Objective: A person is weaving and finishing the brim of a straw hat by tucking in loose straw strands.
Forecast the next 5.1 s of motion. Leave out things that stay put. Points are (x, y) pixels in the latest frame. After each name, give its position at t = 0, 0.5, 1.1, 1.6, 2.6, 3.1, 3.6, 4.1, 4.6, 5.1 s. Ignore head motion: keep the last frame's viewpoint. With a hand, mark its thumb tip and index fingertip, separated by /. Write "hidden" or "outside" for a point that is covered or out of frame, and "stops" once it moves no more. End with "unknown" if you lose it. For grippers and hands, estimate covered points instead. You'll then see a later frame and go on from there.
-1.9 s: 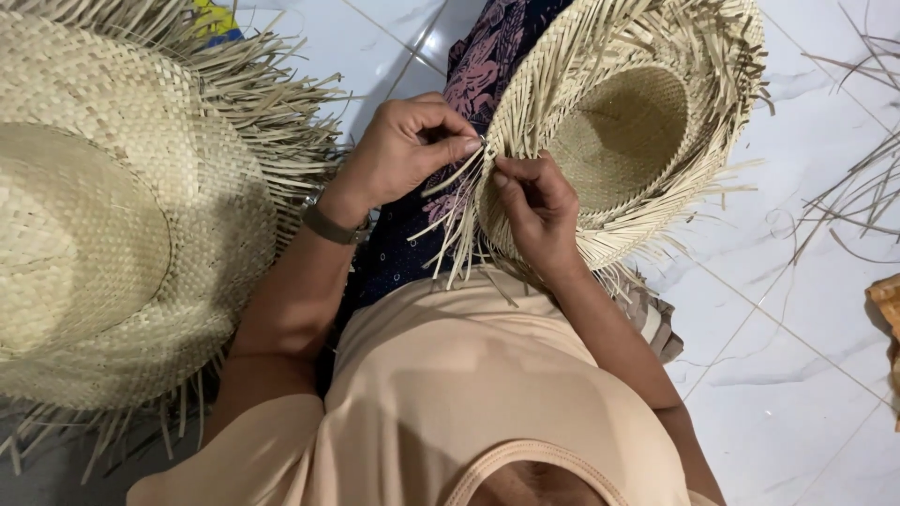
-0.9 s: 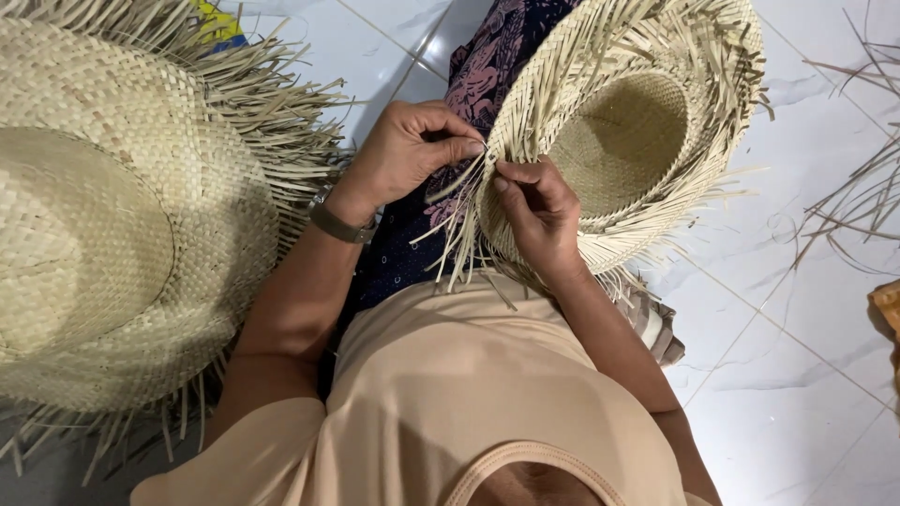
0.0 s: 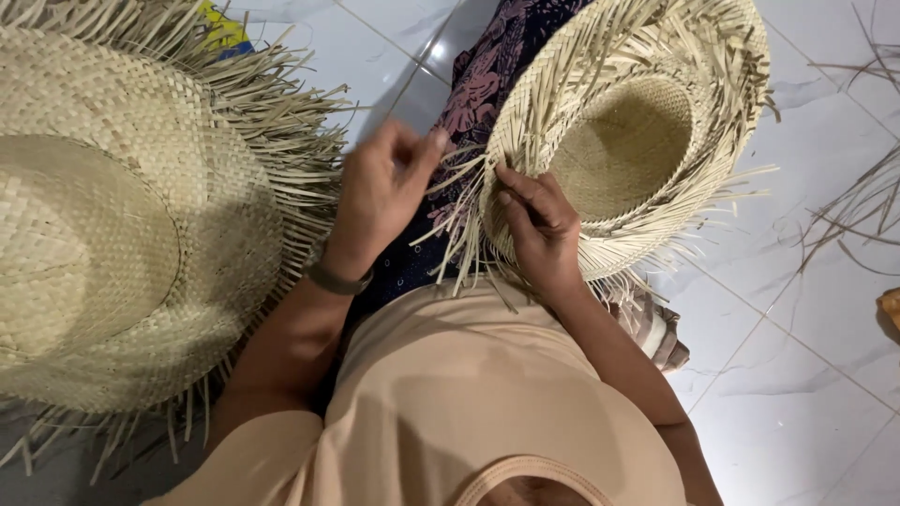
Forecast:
small woven straw hat: (627, 138) (622, 140) (621, 144) (616, 144) (611, 144) (609, 142) (603, 133) (594, 129) (606, 141) (601, 143)
left hand: (443, 141)/(428, 157) (510, 177)/(492, 213) (454, 186)/(485, 147) (487, 175)/(490, 169) (468, 147)/(470, 153) (469, 149)/(472, 153) (465, 147)/(466, 148) (461, 162)/(456, 147) (460, 184)/(470, 148) (468, 167)/(470, 153)
right hand: (502, 197)/(501, 171) (502, 199)/(506, 172) (500, 195)/(501, 169) (494, 200)/(495, 175) (526, 247)/(502, 208) (526, 252)/(499, 214) (535, 243)/(522, 209) (542, 237)/(544, 211) (505, 222)/(487, 184) (500, 220)/(481, 185)

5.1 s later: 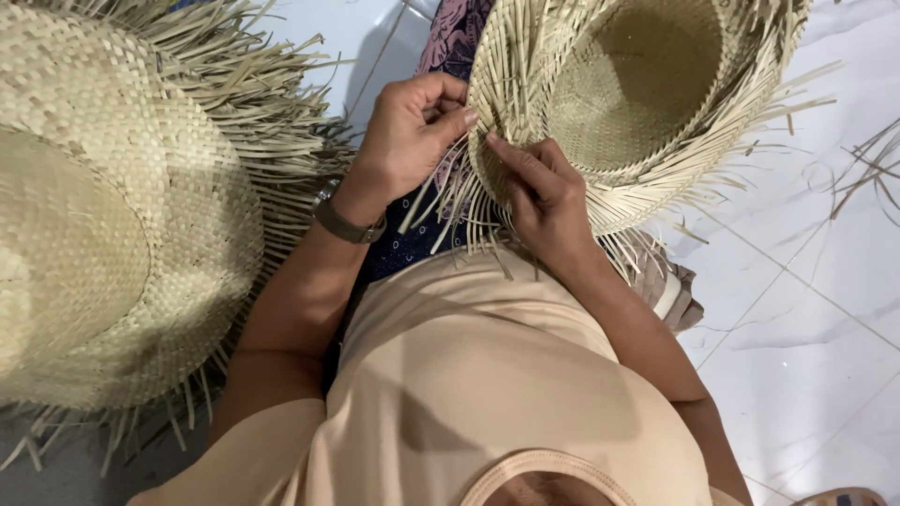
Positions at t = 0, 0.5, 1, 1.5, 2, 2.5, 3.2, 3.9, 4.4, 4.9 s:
small woven straw hat: (633, 84) (635, 84) (645, 82) (653, 80) (664, 87) (673, 89) (666, 89) (666, 81) (662, 83) (645, 77)
left hand: (476, 120)/(477, 104) (479, 133)/(482, 115) (477, 127)/(495, 105) (484, 130)/(496, 107) (482, 144)/(498, 79) (487, 138)/(515, 117) (495, 125)/(494, 125) (499, 123)/(493, 118) (468, 87)/(451, 77) (484, 90)/(483, 119)
right hand: (513, 180)/(492, 141) (509, 173)/(493, 147) (520, 167)/(502, 141) (523, 166)/(508, 143) (518, 166)/(510, 146) (537, 166)/(541, 159) (527, 170)/(528, 154) (520, 169)/(521, 150) (509, 150)/(504, 124) (485, 146)/(482, 122)

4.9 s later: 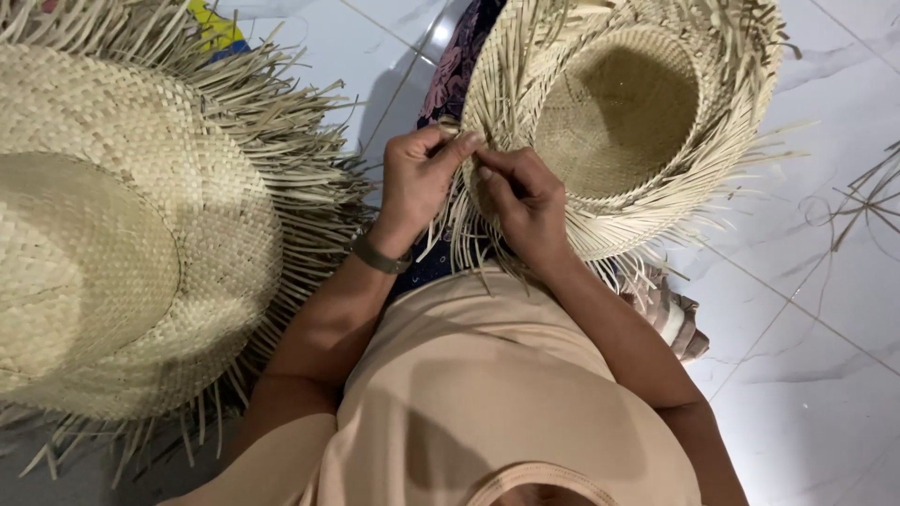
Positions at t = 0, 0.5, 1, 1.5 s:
left hand: (478, 126)/(479, 151) (467, 123)/(468, 141) (450, 128)/(458, 142) (472, 117)/(450, 143)
right hand: (481, 175)/(477, 153) (512, 204)/(486, 158) (520, 210)/(488, 169) (518, 213)/(488, 175)

